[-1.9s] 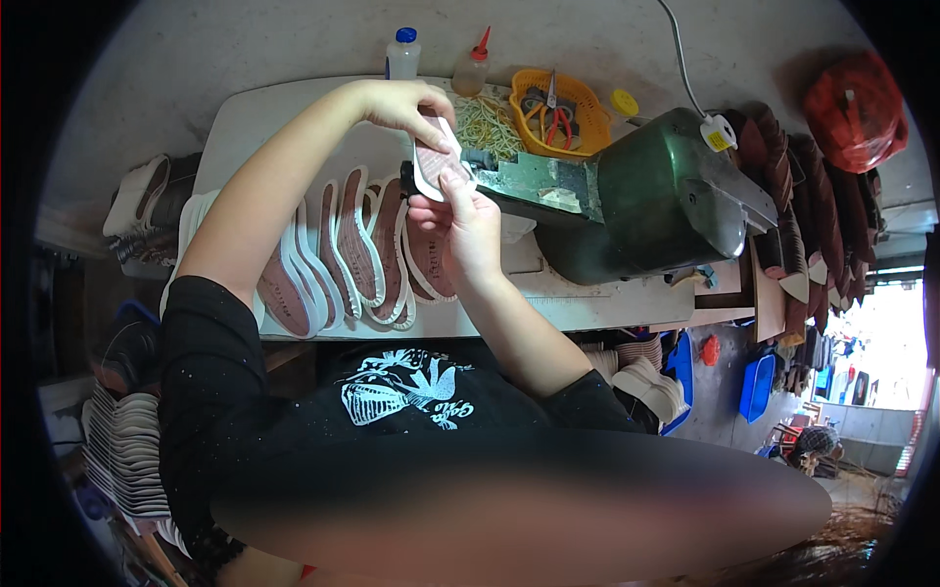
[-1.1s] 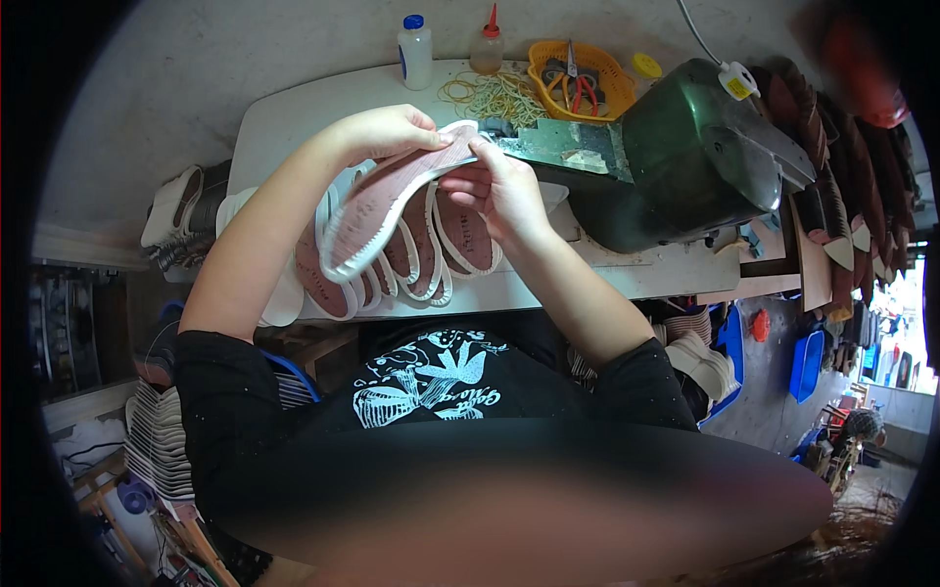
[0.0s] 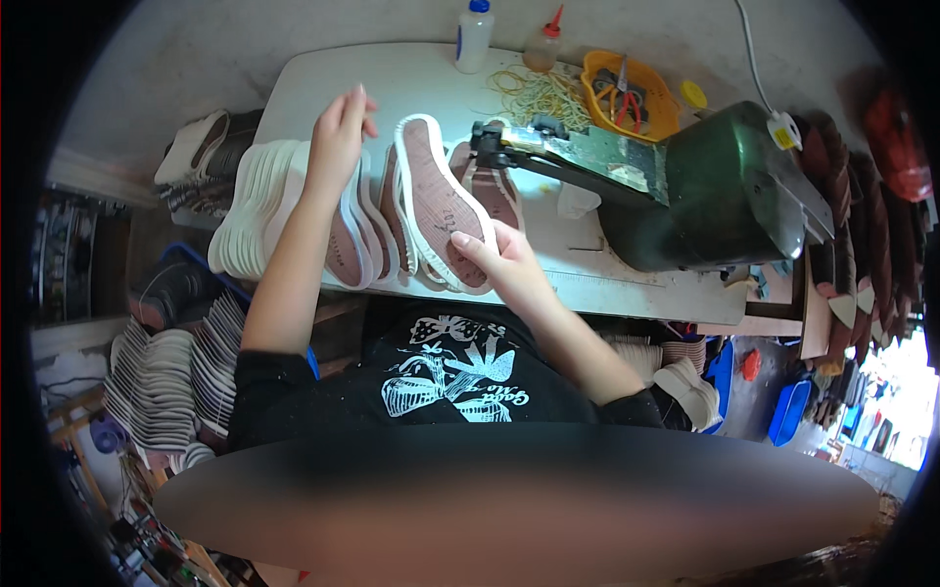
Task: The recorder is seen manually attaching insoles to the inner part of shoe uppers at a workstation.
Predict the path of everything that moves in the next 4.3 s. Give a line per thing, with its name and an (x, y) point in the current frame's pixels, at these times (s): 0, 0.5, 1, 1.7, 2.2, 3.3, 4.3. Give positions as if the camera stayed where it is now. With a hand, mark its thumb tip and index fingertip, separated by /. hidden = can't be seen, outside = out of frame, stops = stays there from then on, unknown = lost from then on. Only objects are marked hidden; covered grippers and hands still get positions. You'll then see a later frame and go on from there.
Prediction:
pink insole with white edging: (344, 239) (324, 208) (327, 217) (362, 227) (402, 239) (437, 193) (446, 147)
left hand: (365, 92)/(373, 111) (383, 223)/(379, 211) (349, 205)/(348, 211) (412, 205)/(343, 167) (411, 183)/(421, 163) (474, 205)/(464, 173) (473, 153)/(455, 129)
right hand: (461, 232)/(449, 226) (436, 283)/(438, 257) (444, 286)/(441, 280) (448, 297)/(441, 263) (513, 282)/(467, 266) (464, 243)/(462, 235) (475, 234)/(475, 229)

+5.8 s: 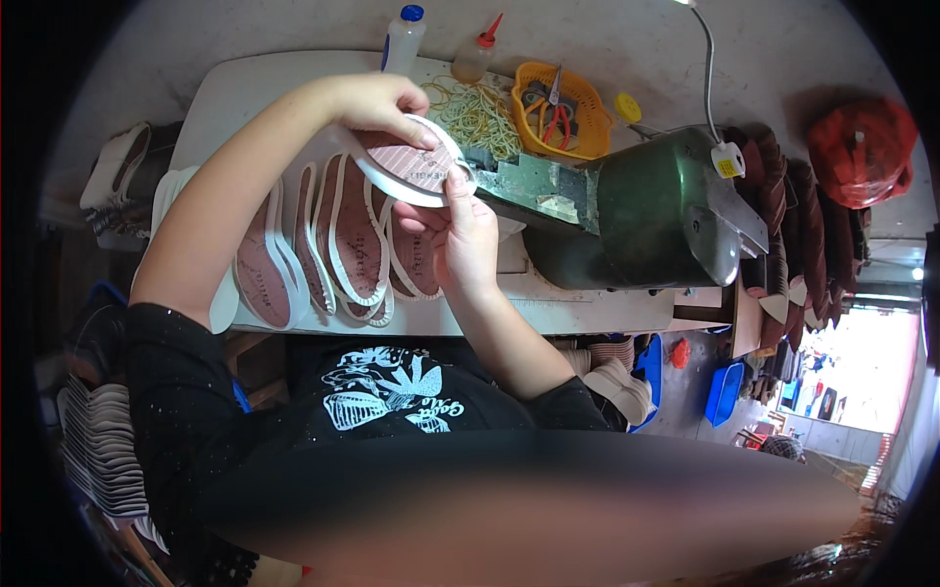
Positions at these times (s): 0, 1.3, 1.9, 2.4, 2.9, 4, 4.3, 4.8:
pink insole with white edging: (402, 158) (433, 183) (433, 154) (355, 178) (448, 233) (351, 181) stops
pink insole with white edging: (258, 264) (258, 264) (258, 264) (258, 264) (258, 264) (247, 226) (344, 217) (401, 226)
left hand: (429, 148)/(403, 133) (441, 145)/(420, 157) (429, 155)/(434, 127) (428, 163)/(401, 167) (450, 157)/(407, 198) (279, 240)/(223, 197) (344, 218)/(328, 185) (401, 233)/(398, 217)
right hand: (461, 173)/(424, 175) (415, 265)/(397, 270) (447, 175)/(418, 183) (455, 167)/(424, 172) (445, 272)/(430, 271) (347, 318)/(347, 267) (360, 289)/(362, 260) (402, 266)/(397, 266)

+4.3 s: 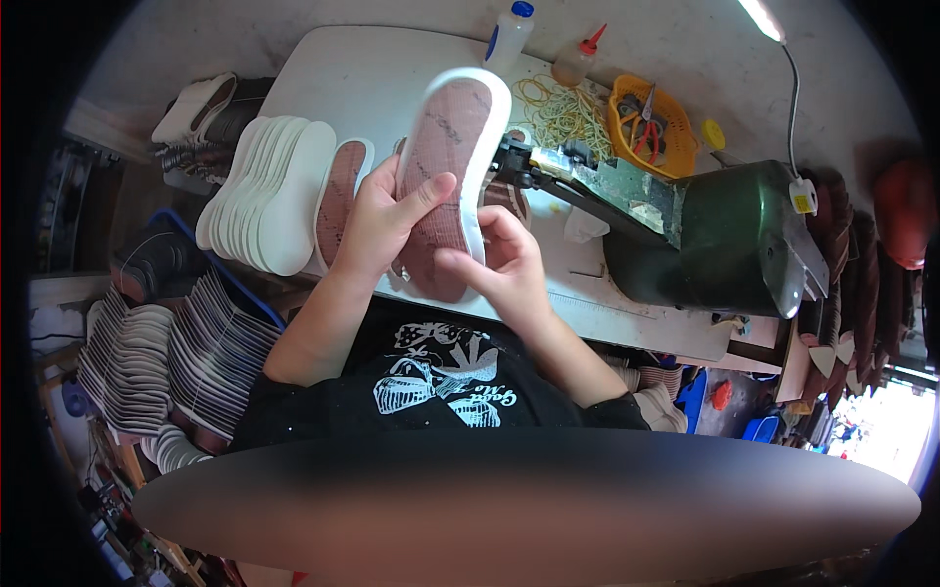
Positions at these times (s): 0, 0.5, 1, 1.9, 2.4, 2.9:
pink insole with white edging: (445, 183) (500, 202) (513, 214) (513, 199) (504, 184) (535, 169)
left hand: (449, 182)/(432, 151) (500, 209)/(496, 194) (513, 200)/(520, 184) (526, 220)/(517, 179) (514, 142)/(511, 130) (545, 118)/(525, 108)
right hand: (450, 253)/(456, 228) (494, 240)/(487, 241) (505, 246)/(500, 219) (496, 269)/(495, 261) (515, 232)/(505, 239) (545, 221)/(530, 220)

